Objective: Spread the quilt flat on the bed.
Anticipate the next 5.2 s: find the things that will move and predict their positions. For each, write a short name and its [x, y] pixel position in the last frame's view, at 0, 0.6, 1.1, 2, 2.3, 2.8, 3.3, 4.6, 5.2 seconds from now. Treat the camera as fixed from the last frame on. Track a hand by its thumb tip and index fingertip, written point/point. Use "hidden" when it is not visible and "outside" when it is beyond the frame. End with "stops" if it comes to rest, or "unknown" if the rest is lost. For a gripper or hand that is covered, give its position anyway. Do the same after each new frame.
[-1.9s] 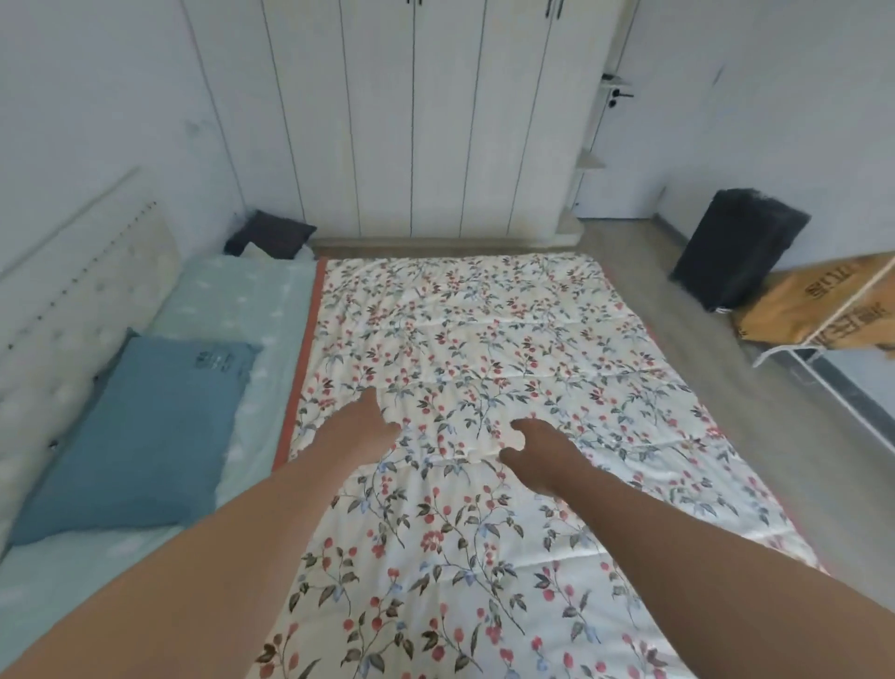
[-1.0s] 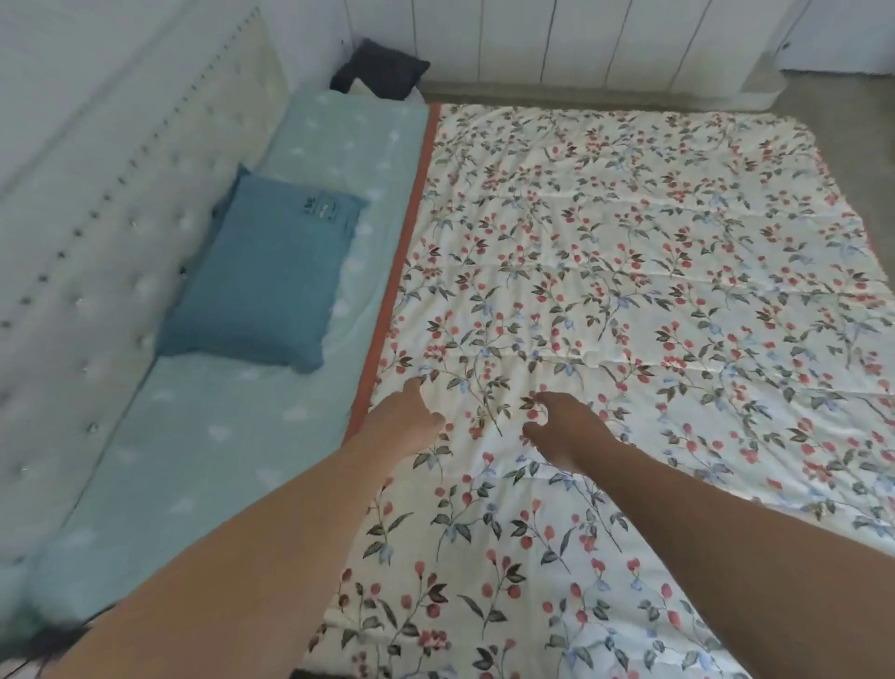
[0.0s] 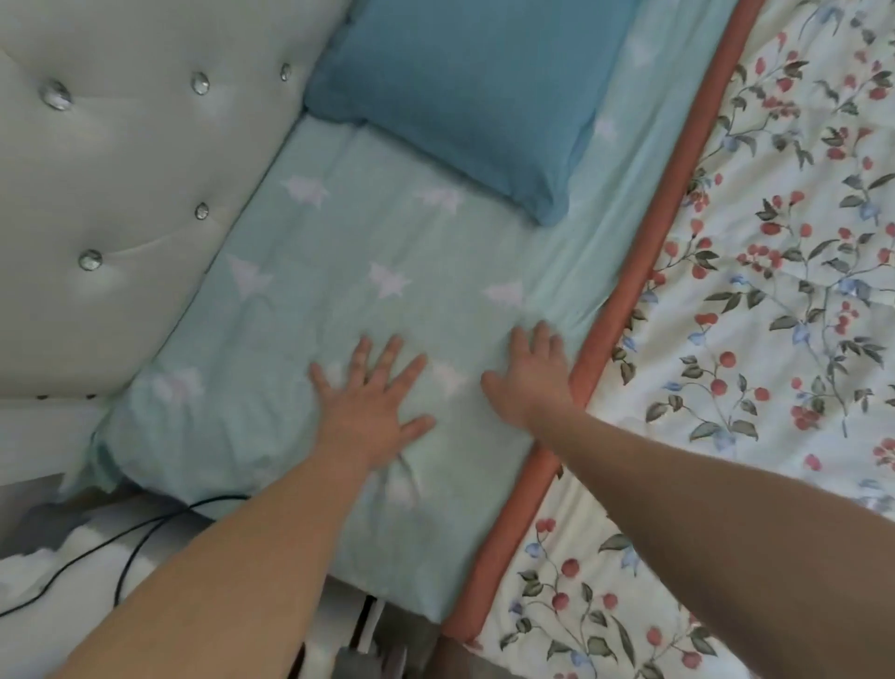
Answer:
white floral quilt with orange trim: [783, 294] [783, 294] [783, 294] [783, 294] [744, 422] [810, 443] [870, 542] outside outside
left hand: [429, 414]/[413, 353] [287, 364]/[225, 329] [252, 402]/[152, 379] [363, 455]/[335, 388] [372, 545]/[348, 481] [496, 621]/[466, 621] [482, 608]/[473, 615] outside outside
right hand: [483, 374]/[518, 336] [353, 416]/[381, 357] [252, 282]/[266, 232] [413, 583]/[392, 527] [481, 618]/[465, 590] [665, 625]/[648, 586] [711, 663]/[722, 606] outside outside

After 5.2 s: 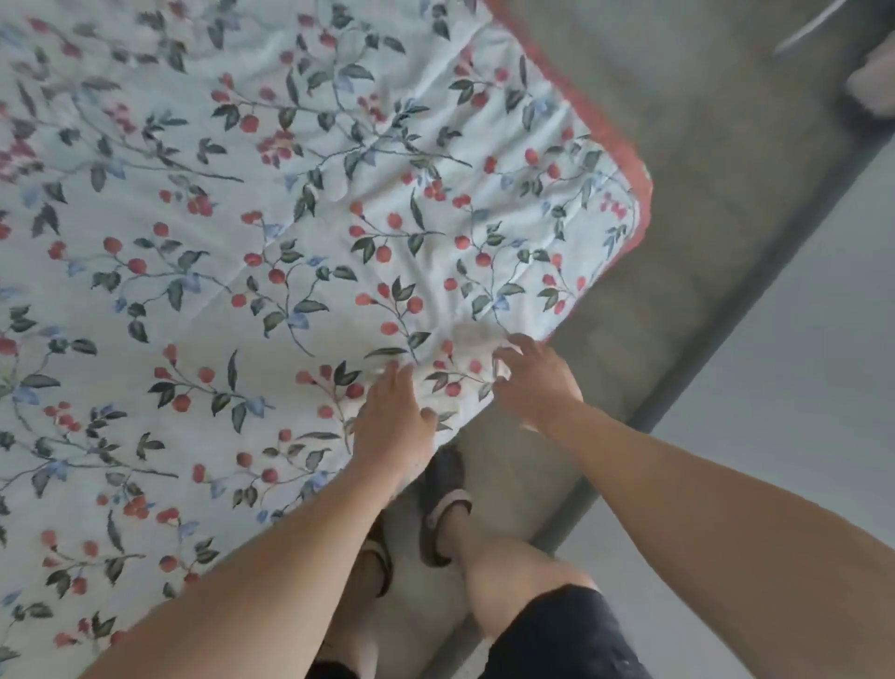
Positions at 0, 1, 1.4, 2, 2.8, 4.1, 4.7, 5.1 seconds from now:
white floral quilt with orange trim: [252, 252] [406, 67] outside outside [251, 18] outside outside outside
left hand: [426, 405]/[405, 359] [631, 178]/[599, 169] [612, 126]/[572, 110] [640, 74]/[593, 83] outside/[451, 13] outside outside outside
right hand: [499, 374]/[495, 349] [675, 178]/[669, 189] [620, 84]/[624, 114] [599, 33]/[598, 42] outside outside outside outside

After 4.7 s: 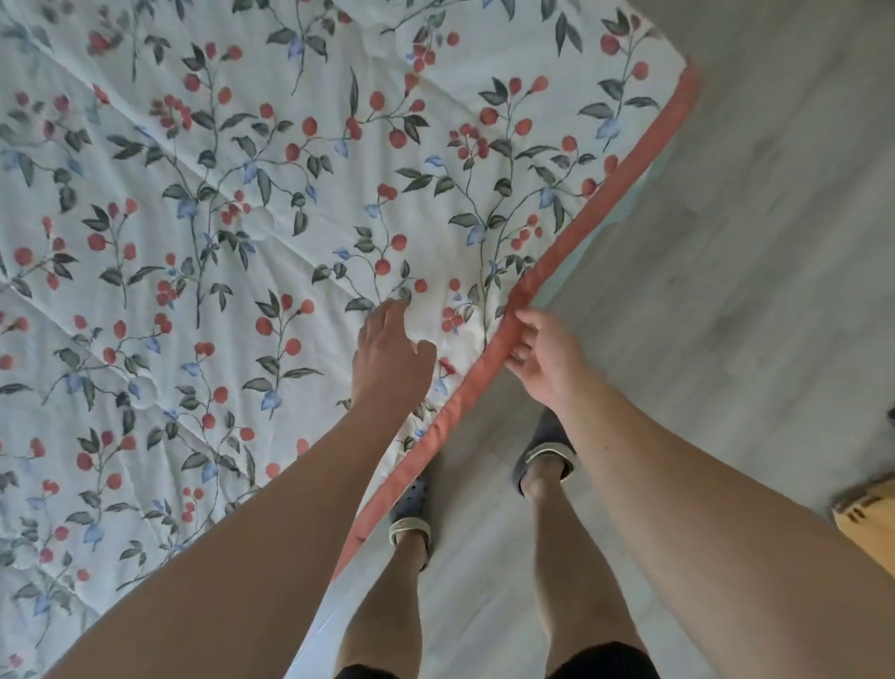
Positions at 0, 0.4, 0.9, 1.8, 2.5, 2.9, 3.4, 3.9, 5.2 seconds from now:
white floral quilt with orange trim: [245, 238] [308, 159] [311, 120] [287, 71] [293, 119] [242, 50] outside outside outside
left hand: [420, 342]/[400, 298] [515, 261]/[488, 223] [588, 128]/[557, 95] outside outside outside outside outside outside
right hand: [511, 318]/[500, 317] [583, 254]/[573, 261] [676, 135]/[665, 142] outside/[648, 5] outside outside outside outside outside

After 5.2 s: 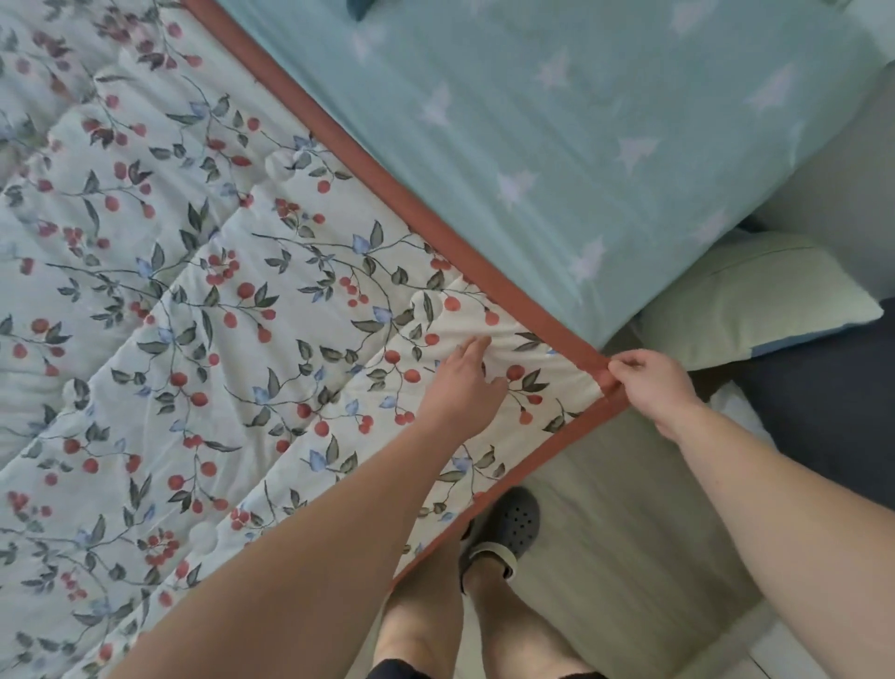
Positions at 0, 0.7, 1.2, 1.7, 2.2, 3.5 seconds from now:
white floral quilt with orange trim: [203, 322] [169, 326] [173, 310] [355, 289] stops
left hand: [498, 375]/[484, 333] [385, 319]/[365, 286] [390, 246]/[351, 210] [490, 240]/[440, 213] [637, 229]/[600, 186] [675, 228]/[683, 186]
right hand: [608, 362]/[603, 364] [473, 255]/[482, 264] [392, 165]/[406, 177] [506, 154]/[504, 121] [701, 117]/[718, 83] [714, 229]/[686, 243]

